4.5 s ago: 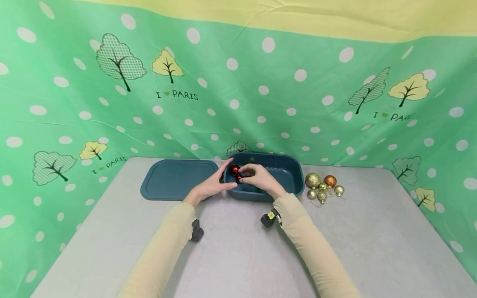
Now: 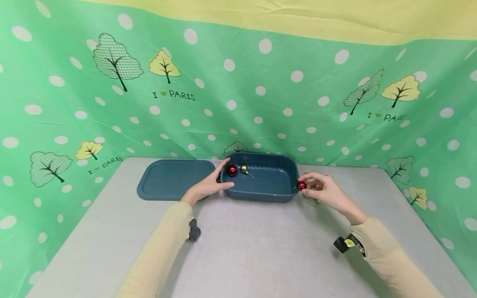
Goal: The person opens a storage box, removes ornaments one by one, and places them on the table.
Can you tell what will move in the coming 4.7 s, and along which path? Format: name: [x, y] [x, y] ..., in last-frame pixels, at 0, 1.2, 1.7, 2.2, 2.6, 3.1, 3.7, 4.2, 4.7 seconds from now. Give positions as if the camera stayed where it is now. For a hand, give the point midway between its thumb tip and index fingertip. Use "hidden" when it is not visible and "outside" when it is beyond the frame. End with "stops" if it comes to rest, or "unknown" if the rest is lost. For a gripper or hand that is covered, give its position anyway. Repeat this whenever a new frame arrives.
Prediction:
small red ball ornament: [302, 185] [328, 192] [326, 196] stops
right hand: [299, 187] [327, 195] [325, 198] [328, 196] [321, 189] [299, 185] [280, 178] [265, 179] [250, 172]

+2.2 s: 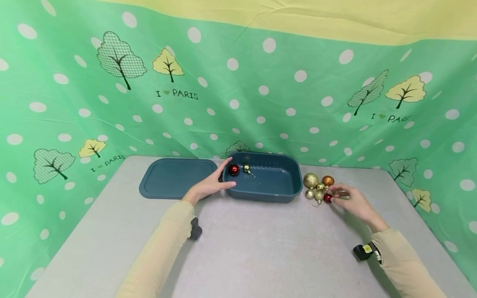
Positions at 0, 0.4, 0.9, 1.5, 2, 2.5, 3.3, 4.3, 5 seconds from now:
right hand: [330, 197] [323, 190] [301, 186] [282, 179] [267, 179] [252, 172] [240, 164] [239, 176] [241, 174]

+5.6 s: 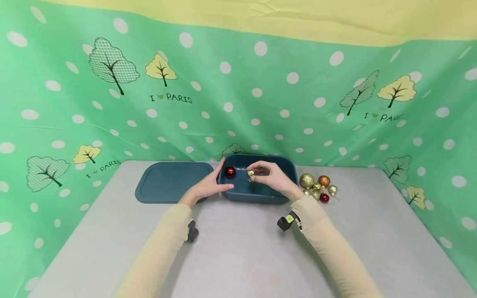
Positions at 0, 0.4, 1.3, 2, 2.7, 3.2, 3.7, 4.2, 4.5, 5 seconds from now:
small gold ball ornament: [250, 173] [259, 176] [285, 187] [310, 185] [330, 193] [333, 195] [333, 200] stops
right hand: [246, 174] [255, 177] [283, 189] [307, 187] [329, 194] [331, 196] [331, 197] [329, 191] [316, 191] [295, 189]

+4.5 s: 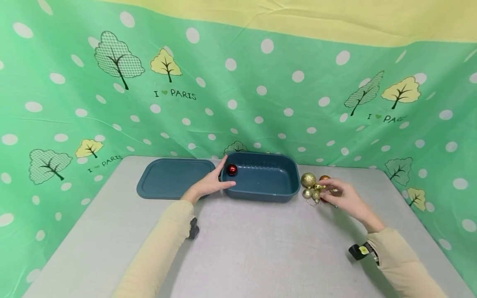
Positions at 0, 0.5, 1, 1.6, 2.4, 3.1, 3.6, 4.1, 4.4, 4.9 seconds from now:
right hand: [318, 190] [297, 188] [283, 181] [263, 180] [249, 170] [235, 171] [228, 170] [229, 176] stops

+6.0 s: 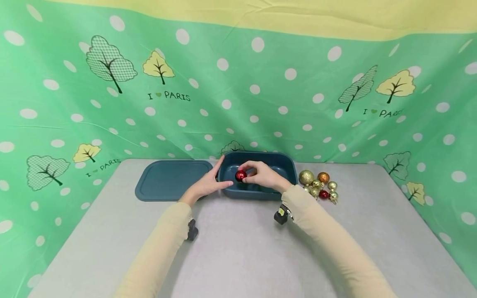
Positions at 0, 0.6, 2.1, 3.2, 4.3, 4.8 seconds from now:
larger red ball ornament: [241, 175] [253, 180] [296, 187] [314, 197] [308, 201] [306, 199]
right hand: [238, 176] [250, 182] [294, 188] [314, 200] [310, 203] [324, 198]

